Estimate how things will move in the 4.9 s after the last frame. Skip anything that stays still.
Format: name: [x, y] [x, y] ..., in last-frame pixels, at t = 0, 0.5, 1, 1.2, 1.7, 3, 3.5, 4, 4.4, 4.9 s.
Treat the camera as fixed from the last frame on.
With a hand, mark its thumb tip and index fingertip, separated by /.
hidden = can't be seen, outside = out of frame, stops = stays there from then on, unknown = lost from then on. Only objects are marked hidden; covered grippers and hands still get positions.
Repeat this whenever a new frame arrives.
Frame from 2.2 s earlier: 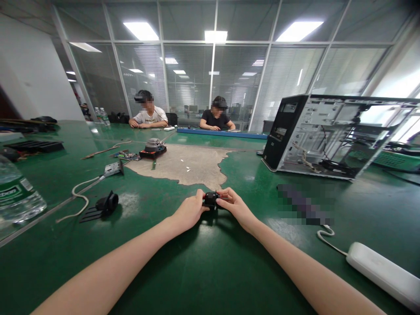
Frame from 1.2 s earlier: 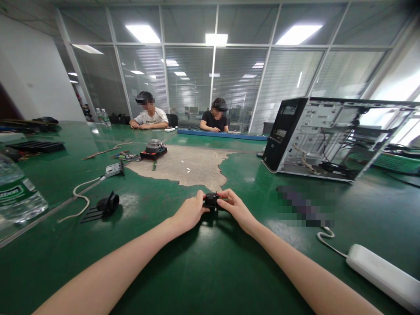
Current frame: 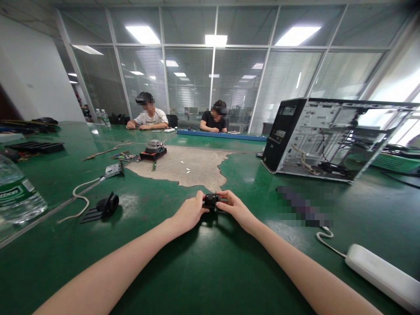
left hand: [207, 210]/[205, 200] [207, 210]/[205, 201] [207, 210]/[205, 200] [207, 210]/[205, 200] [206, 210]/[205, 200] [215, 217]/[213, 191] [216, 218]/[217, 193] [215, 217]/[218, 193] [216, 219]/[217, 191] [214, 217]/[218, 197]

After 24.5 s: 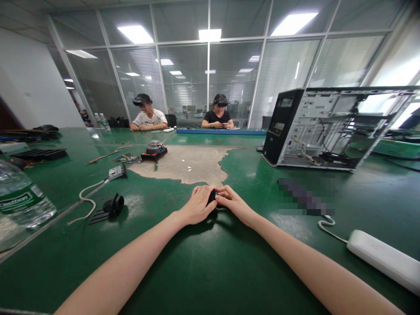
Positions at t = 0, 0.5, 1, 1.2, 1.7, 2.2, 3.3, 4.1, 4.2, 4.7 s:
left hand: [216, 202]/[219, 191] [219, 211]/[220, 191] [217, 210]/[220, 192] stops

